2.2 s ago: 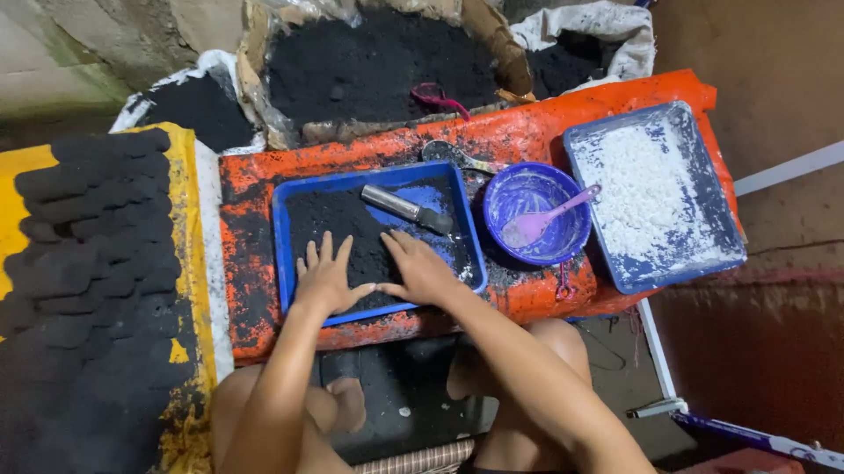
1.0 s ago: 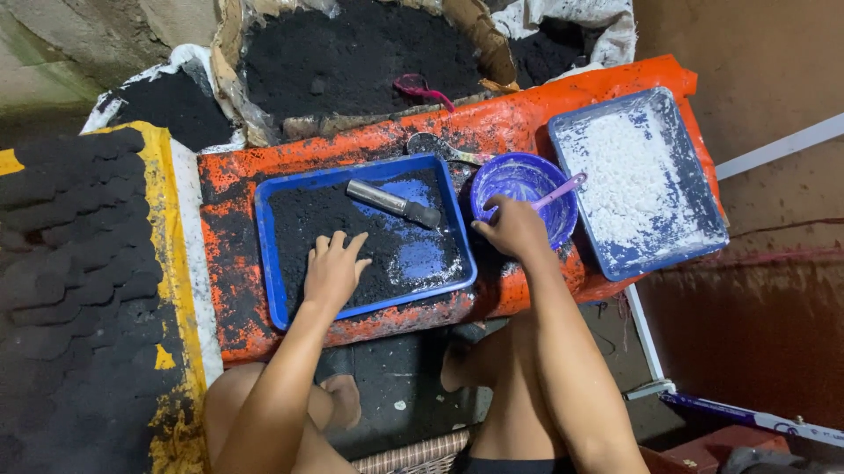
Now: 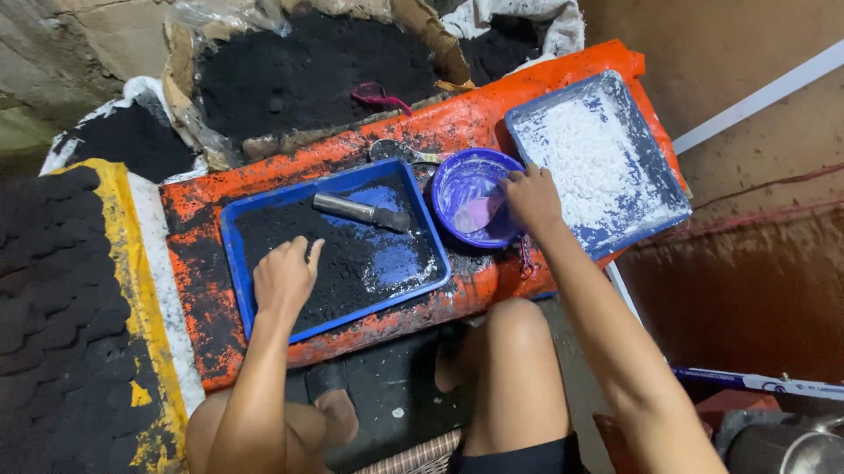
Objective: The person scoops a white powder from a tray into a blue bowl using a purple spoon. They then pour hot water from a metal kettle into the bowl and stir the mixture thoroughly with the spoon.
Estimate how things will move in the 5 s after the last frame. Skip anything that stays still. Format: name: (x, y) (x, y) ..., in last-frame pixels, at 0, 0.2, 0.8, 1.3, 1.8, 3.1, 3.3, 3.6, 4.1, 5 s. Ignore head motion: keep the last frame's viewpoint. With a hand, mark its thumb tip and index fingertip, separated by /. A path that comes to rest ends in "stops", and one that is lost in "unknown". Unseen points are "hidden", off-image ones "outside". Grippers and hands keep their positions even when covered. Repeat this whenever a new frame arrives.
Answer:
purple plastic spoon: (491, 204) (491, 207) (523, 197) (598, 179) (642, 184) (572, 150) (550, 171) (513, 190) (637, 199) (597, 147)
left hand: (319, 246)/(304, 260) (304, 252)/(300, 243) (320, 238)/(304, 234) (318, 250)/(309, 246) (319, 249)/(309, 244) (355, 247)/(351, 239) stops
right hand: (510, 194)/(503, 186) (514, 197)/(507, 195) (541, 213)/(538, 209) (603, 196)/(603, 195) (644, 197)/(651, 195) (570, 158)/(569, 153) (555, 183)/(554, 178) (532, 213)/(522, 201) (644, 217)/(643, 216) (599, 173)/(592, 180)

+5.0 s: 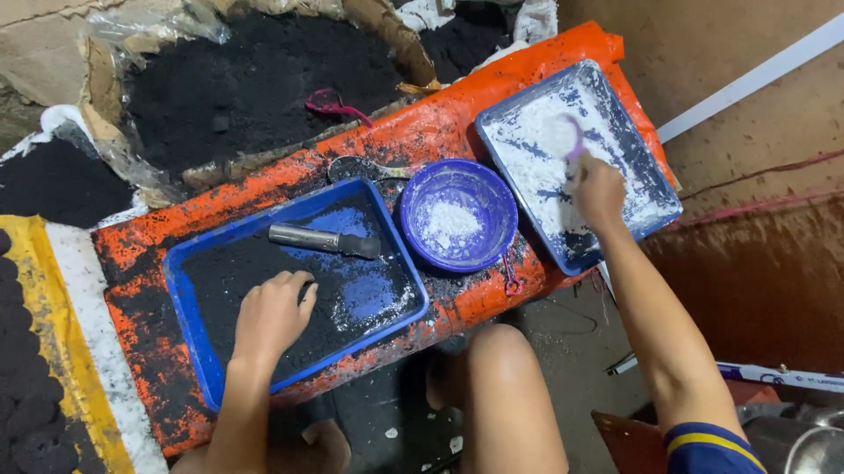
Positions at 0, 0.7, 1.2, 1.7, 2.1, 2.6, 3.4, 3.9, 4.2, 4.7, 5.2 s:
purple plastic spoon: (574, 147) (546, 158) (558, 195) (512, 153) (551, 160) (491, 202) (592, 169) (515, 152) (538, 156) (493, 209) (575, 199)
right hand: (578, 174)/(571, 182) (559, 174)/(551, 163) (558, 217)/(554, 221) (519, 160)/(508, 161) (561, 171)/(554, 169) (514, 222)/(504, 210) (589, 185)/(590, 178) (520, 161)/(517, 156) (547, 166)/(541, 161) (526, 226)/(509, 216) (580, 214)/(586, 201)

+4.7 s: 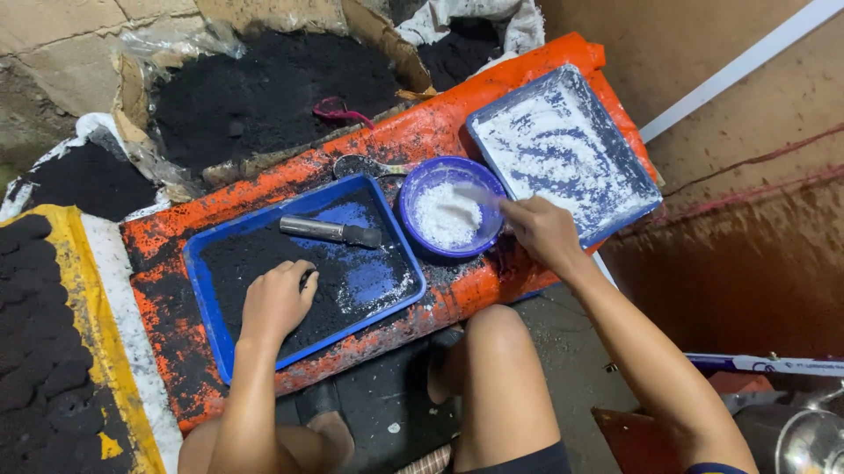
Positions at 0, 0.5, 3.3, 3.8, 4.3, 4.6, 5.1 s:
purple plastic spoon: (484, 199) (562, 193) (552, 200) stops
round blue bowl: (452, 207) (452, 207) (332, 330) (352, 323) (352, 324) (353, 336) (380, 331)
metal kettle with black handle: (810, 442) (810, 442) hidden hidden (678, 304) (599, 329) (617, 342)
left hand: (313, 277)/(312, 271) (313, 280)/(311, 274) (264, 371)/(282, 349) (286, 359)/(301, 341) (263, 378)/(286, 347) (235, 403)/(270, 357) (259, 394)/(293, 349)
right hand: (515, 213)/(499, 205) (567, 206)/(573, 196) unknown

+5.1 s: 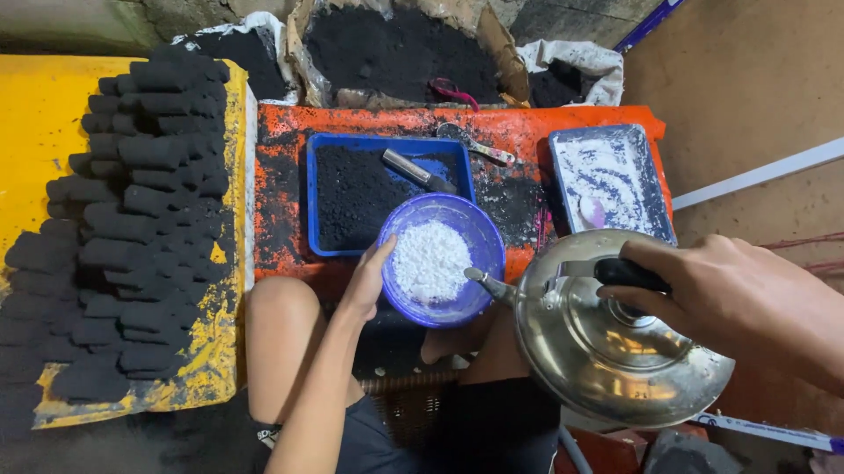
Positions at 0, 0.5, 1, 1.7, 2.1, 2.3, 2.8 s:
round blue bowl: (440, 259) (449, 269) (447, 255) (438, 209) (435, 206) (434, 209) (441, 215)
metal kettle with black handle: (620, 329) (634, 329) (635, 308) (602, 219) (588, 211) (585, 209) (582, 206)
left hand: (394, 237)/(404, 229) (406, 242)/(399, 244) (402, 228)/(409, 223) (394, 191)/(393, 190) (393, 190)/(398, 186) (392, 190)/(401, 187) (400, 190)/(409, 189)
right hand: (614, 296)/(644, 285) (596, 293)/(627, 283) (605, 266)/(635, 255) (569, 192)/(609, 190) (559, 191)/(593, 184) (556, 188)/(591, 181) (545, 186)/(585, 183)

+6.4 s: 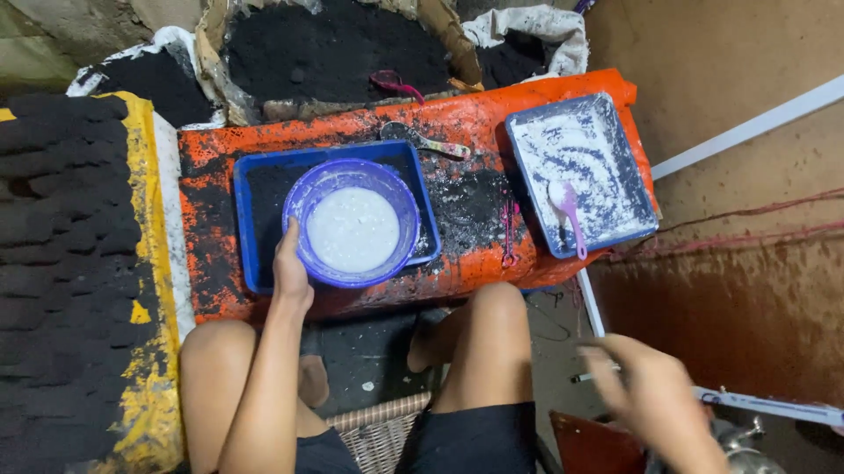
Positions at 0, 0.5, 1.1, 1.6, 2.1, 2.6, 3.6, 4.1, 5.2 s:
purple plastic spoon: (570, 211) (570, 211) (570, 211) (571, 200) (386, 169) (356, 165) (358, 173) (365, 189) (377, 174)
round blue bowl: (351, 222) (347, 214) (355, 213) (347, 214) (341, 184) (353, 194) (347, 184) (336, 177) (349, 187)
left hand: (292, 219)/(312, 209) (288, 213)/(304, 202) (292, 216)/(306, 208) (283, 207)/(297, 202) (284, 158)/(292, 171) (293, 169)/(306, 170) (291, 156)/(313, 161) (280, 152)/(298, 154) (297, 159)/(312, 160)

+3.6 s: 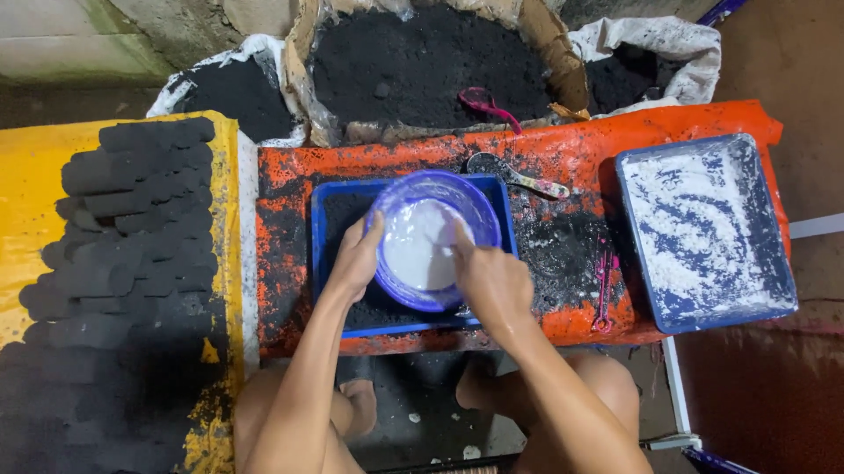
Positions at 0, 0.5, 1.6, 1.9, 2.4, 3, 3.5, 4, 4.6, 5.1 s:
purple plastic spoon: (451, 237) (458, 257) (471, 237) (415, 259) (472, 231) (458, 248) (417, 258) (460, 223) (488, 264) (423, 279)
round blue bowl: (433, 241) (421, 232) (434, 243) (428, 243) (432, 243) (433, 242) (431, 242) (440, 246) (439, 256) (434, 262)
left hand: (376, 208)/(397, 210) (365, 204)/(381, 201) (382, 211)/(394, 207) (378, 210)/(392, 205) (383, 209)/(395, 200) (378, 204)/(395, 197) (379, 205)/(396, 198) (385, 206)/(404, 202) (378, 218)/(395, 209) (372, 223)/(385, 212)
right hand: (455, 256)/(455, 231) (469, 276)/(462, 257) (475, 253)/(475, 236) (427, 284)/(421, 263) (477, 249)/(476, 236) (478, 268)/(471, 255) (438, 278)/(427, 261) (472, 253)/(471, 237) (501, 286)/(496, 272) (439, 306)/(435, 293)

